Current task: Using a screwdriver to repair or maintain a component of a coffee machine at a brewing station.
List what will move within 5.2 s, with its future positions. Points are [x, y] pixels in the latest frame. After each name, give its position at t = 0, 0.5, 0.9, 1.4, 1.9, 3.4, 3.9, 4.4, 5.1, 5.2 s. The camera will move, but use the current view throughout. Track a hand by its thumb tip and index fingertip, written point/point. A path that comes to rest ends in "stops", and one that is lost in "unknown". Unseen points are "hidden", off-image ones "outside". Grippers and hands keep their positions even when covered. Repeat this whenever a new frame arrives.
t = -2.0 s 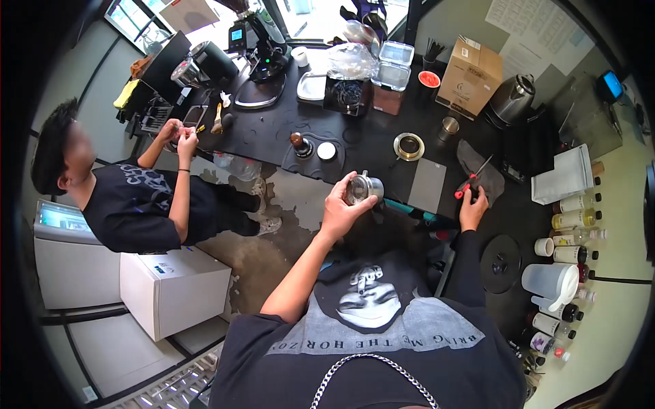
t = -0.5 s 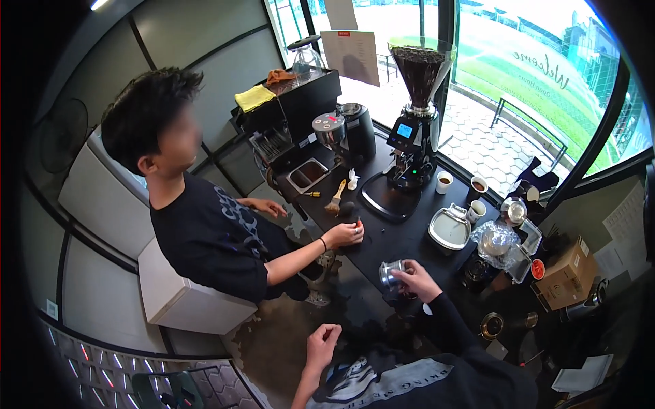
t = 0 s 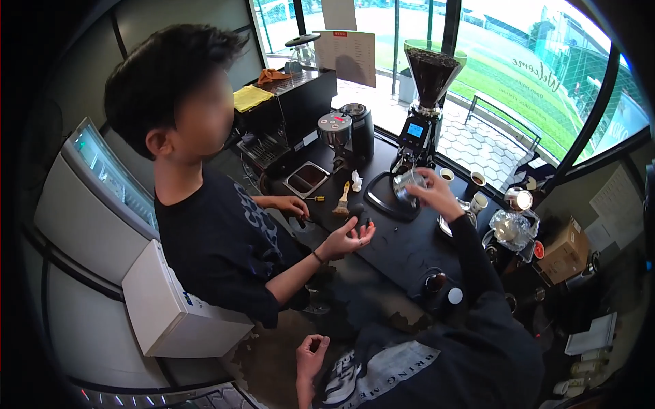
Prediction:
silver cylindrical burr carrier: [409, 184] [371, 157] [322, 107] stops
metal adjustment ring with handle: [508, 304] [508, 304] [508, 304] [504, 308] [507, 302] [560, 326] [545, 284] [516, 236] [437, 137] [428, 131]
left hand: [327, 337]/[324, 342] [300, 332]/[298, 330] [328, 306]/[324, 309] [379, 305]/[377, 305] [363, 341]/[364, 337] [368, 351]/[371, 346] [349, 355]/[351, 353] [333, 336]/[335, 353] [330, 316]/[340, 321] [326, 316]/[337, 320]
right hand: [407, 187]/[414, 173] [364, 167]/[377, 140] [430, 234]/[422, 215] [482, 321]/[485, 331] [498, 305]/[494, 308] [527, 340]/[514, 342] [508, 312]/[497, 310] [483, 270]/[470, 267] [422, 168]/[416, 168] [422, 157]/[419, 156]

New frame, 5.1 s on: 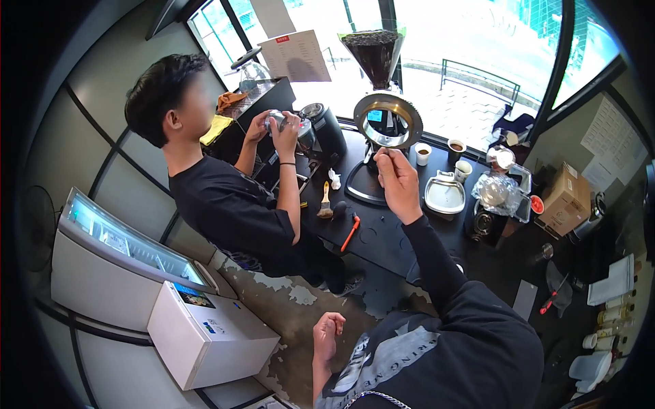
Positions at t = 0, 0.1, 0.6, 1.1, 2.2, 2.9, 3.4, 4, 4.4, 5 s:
metal adjustment ring with handle: [388, 121] [379, 117] [345, 102] [348, 95] [346, 83] [370, 81] [375, 116] [333, 245] [305, 290] [311, 300]
left hand: [330, 319]/[344, 321] [327, 320]/[341, 321] [326, 332]/[340, 330] [332, 325]/[345, 324] unknown
right hand: [380, 157]/[376, 158] [380, 145]/[378, 144] [379, 107]/[378, 98] [382, 99]/[382, 89] [379, 91]/[382, 83] [380, 109]/[372, 110] [381, 146]/[373, 164] [366, 260]/[370, 280] [343, 298]/[355, 315] [342, 309]/[353, 322]

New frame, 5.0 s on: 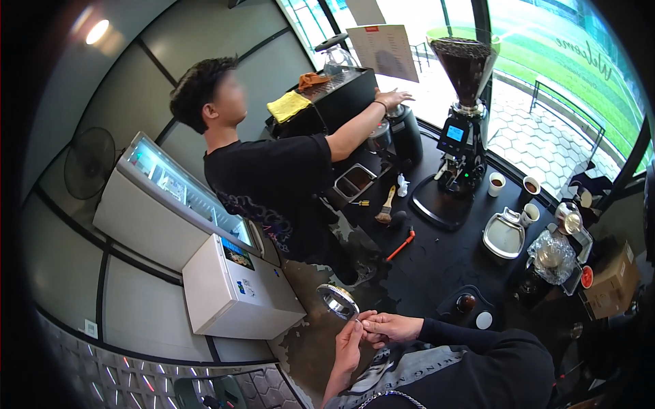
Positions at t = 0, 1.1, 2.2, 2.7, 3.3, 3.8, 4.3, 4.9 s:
metal adjustment ring with handle: [338, 302] [312, 273] [288, 325] [302, 316] [313, 324] [312, 332] stops
left hand: [355, 323]/[369, 313] [320, 298]/[331, 293] [289, 332]/[287, 332] [298, 319]/[296, 321] [306, 329]/[304, 331] [306, 336]/[304, 337] stops
right hand: [363, 321]/[368, 335] [334, 301]/[330, 307] [301, 324]/[310, 323] [318, 316]/[325, 314] [329, 316]/[333, 314] [332, 320]/[336, 322] stops

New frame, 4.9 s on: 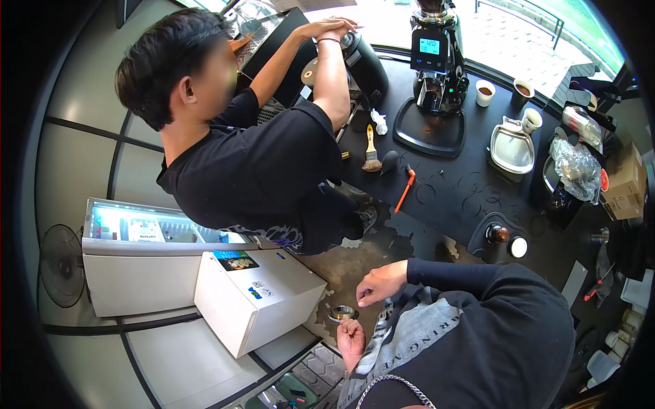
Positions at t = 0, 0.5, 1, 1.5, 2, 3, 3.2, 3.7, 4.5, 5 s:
metal adjustment ring with handle: [343, 314] [344, 315] [345, 314] [345, 309] [347, 312] [346, 312] [346, 313] [346, 314] [335, 276] [287, 277]
left hand: [340, 322]/[340, 322] [342, 324]/[341, 324] [344, 323]/[343, 323] [346, 319]/[345, 320] [347, 322]/[347, 322] [347, 321]/[347, 324] [348, 322]/[348, 324] [348, 322]/[348, 325] [340, 292]/[349, 296] [296, 289]/[300, 293]
right hand: [361, 307]/[363, 303] [361, 308]/[364, 304] [361, 310]/[364, 306] [362, 309]/[365, 305] [360, 311]/[363, 307] [360, 313]/[364, 309] [360, 313]/[364, 310] [360, 316]/[364, 312] [377, 298]/[387, 291] [356, 307]/[363, 297]

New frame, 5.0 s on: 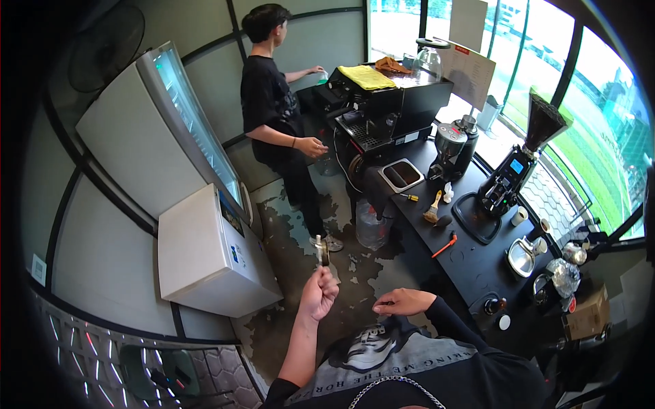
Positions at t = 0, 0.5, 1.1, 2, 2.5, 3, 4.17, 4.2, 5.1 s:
metal adjustment ring with handle: [321, 252] [312, 195] [340, 205] [347, 174] [325, 167] [325, 169] hidden hidden hidden
left hand: [320, 268]/[324, 272] [315, 207]/[314, 209] [336, 213]/[336, 216] [348, 184]/[350, 189] [328, 178]/[330, 182] [326, 181]/[327, 184] [466, 316]/[456, 320] [466, 329]/[456, 333] [474, 341]/[472, 340]
right hand: [375, 309]/[375, 309] [392, 324]/[393, 324] [422, 325]/[416, 322] [449, 321]/[441, 321] [419, 325]/[412, 325] [416, 329]/[410, 329] [460, 369]/[455, 363] [464, 371]/[461, 365] [547, 336]/[560, 338]

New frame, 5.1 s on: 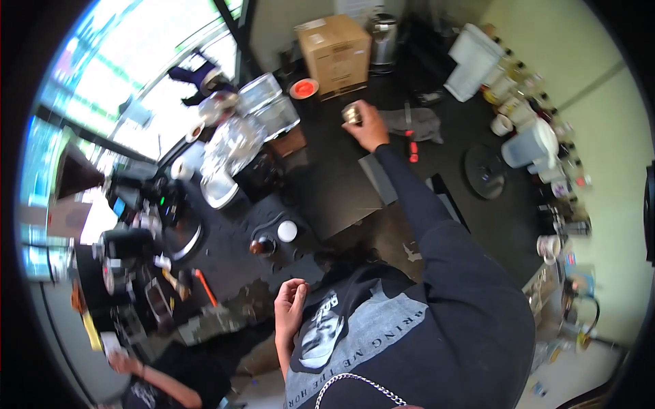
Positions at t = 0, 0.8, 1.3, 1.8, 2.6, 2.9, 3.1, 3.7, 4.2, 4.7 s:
small metal cup: [352, 115] [310, 141] stops
shallow silver metal tray: [218, 189] [218, 189] [218, 189] [218, 189] [238, 166] [235, 168] [220, 179] [212, 257] [207, 200] [231, 190]
flat black coffee scale: hidden hidden hidden hidden hidden [238, 196] [238, 196] [226, 174] [214, 236] [329, 214]
left hand: [302, 286]/[303, 283] [328, 239]/[331, 234] [404, 196]/[392, 204] [270, 282]/[282, 284] [227, 183]/[227, 187] [225, 187]/[227, 187] [208, 197]/[211, 194] [203, 282]/[205, 275] [197, 225]/[201, 220] [218, 209]/[220, 206]
right hand: [344, 127]/[354, 104] [458, 178]/[458, 171] [354, 169]/[344, 169] [310, 224]/[309, 228] [363, 303]/[359, 298] [318, 279]/[315, 274] [254, 219]/[254, 215] [221, 193]/[245, 153] [217, 257]/[236, 190] [339, 236]/[376, 187]

